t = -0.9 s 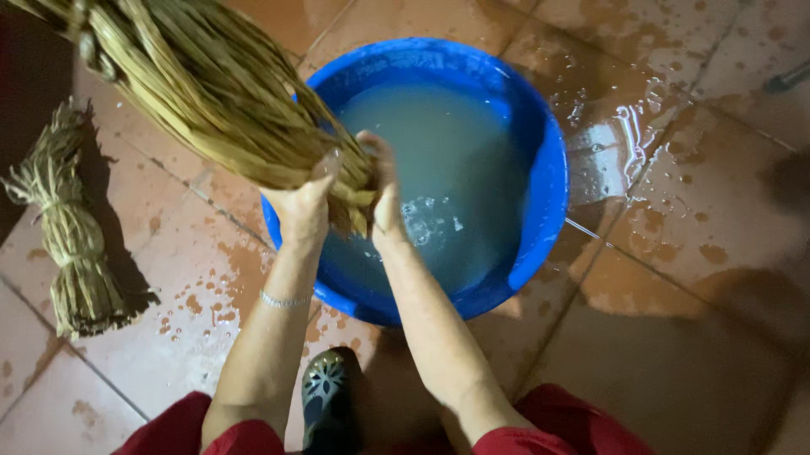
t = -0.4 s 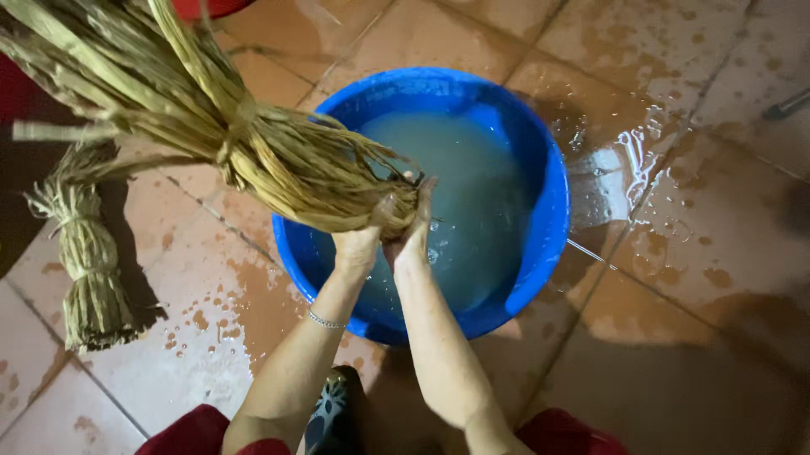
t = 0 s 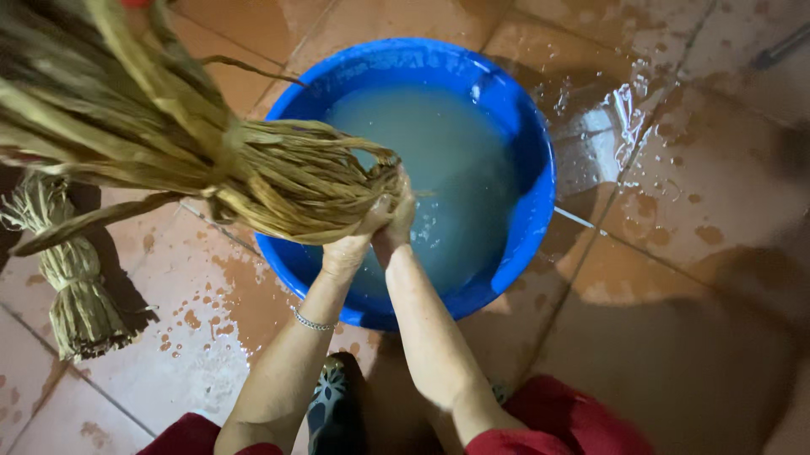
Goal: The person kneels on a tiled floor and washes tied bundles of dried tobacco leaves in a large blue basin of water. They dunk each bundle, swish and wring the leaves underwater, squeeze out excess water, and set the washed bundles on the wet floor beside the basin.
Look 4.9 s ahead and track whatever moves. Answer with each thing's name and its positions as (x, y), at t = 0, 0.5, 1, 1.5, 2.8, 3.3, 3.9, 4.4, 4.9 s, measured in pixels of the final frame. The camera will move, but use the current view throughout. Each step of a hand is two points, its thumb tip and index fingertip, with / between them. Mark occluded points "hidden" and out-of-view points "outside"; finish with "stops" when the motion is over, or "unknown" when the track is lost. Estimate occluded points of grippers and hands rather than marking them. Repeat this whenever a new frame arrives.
tied bundle of dried tobacco leaves: (215, 158) (174, 186) (130, 138) (216, 187) (218, 184) (218, 184) (245, 201) (218, 240) (292, 201)
left hand: (386, 204)/(372, 184) (357, 209)/(342, 189) (268, 161)/(249, 147) (206, 164)/(238, 146) (416, 163)/(440, 160) (400, 197)/(392, 191) (184, 213)/(239, 217) (233, 247)/(233, 245) (323, 243)/(327, 215)
right hand: (405, 165)/(382, 153) (388, 166)/(367, 159) (379, 137)/(366, 132) (393, 202)/(393, 200) (408, 143)/(417, 151) (436, 143)/(436, 128) (370, 177)/(373, 163) (375, 190)/(377, 170) (364, 248)/(370, 163)

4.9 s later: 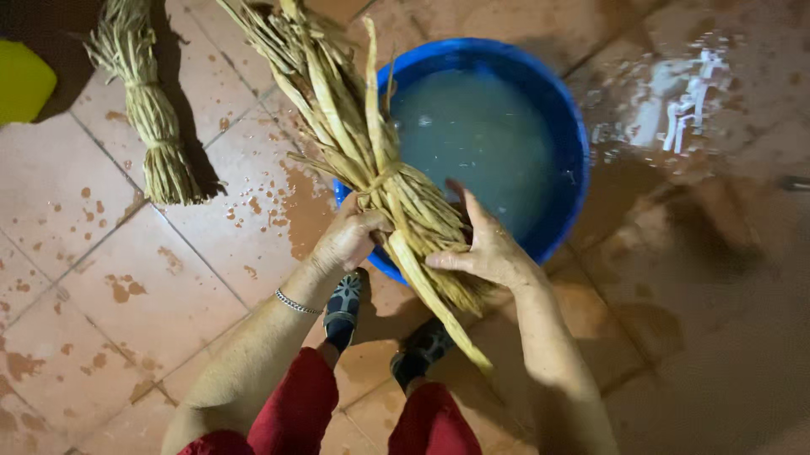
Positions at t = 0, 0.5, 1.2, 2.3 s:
tied bundle of dried tobacco leaves: (377, 177) (535, 188) (517, 171) (471, 325)
left hand: (391, 221)/(397, 188) (506, 275)/(525, 219) (514, 268)/(518, 223) (448, 392)/(446, 313)
right hand: (431, 261)/(454, 181) (575, 290)/(575, 254) (523, 361)/(576, 325) (480, 369)/(468, 334)

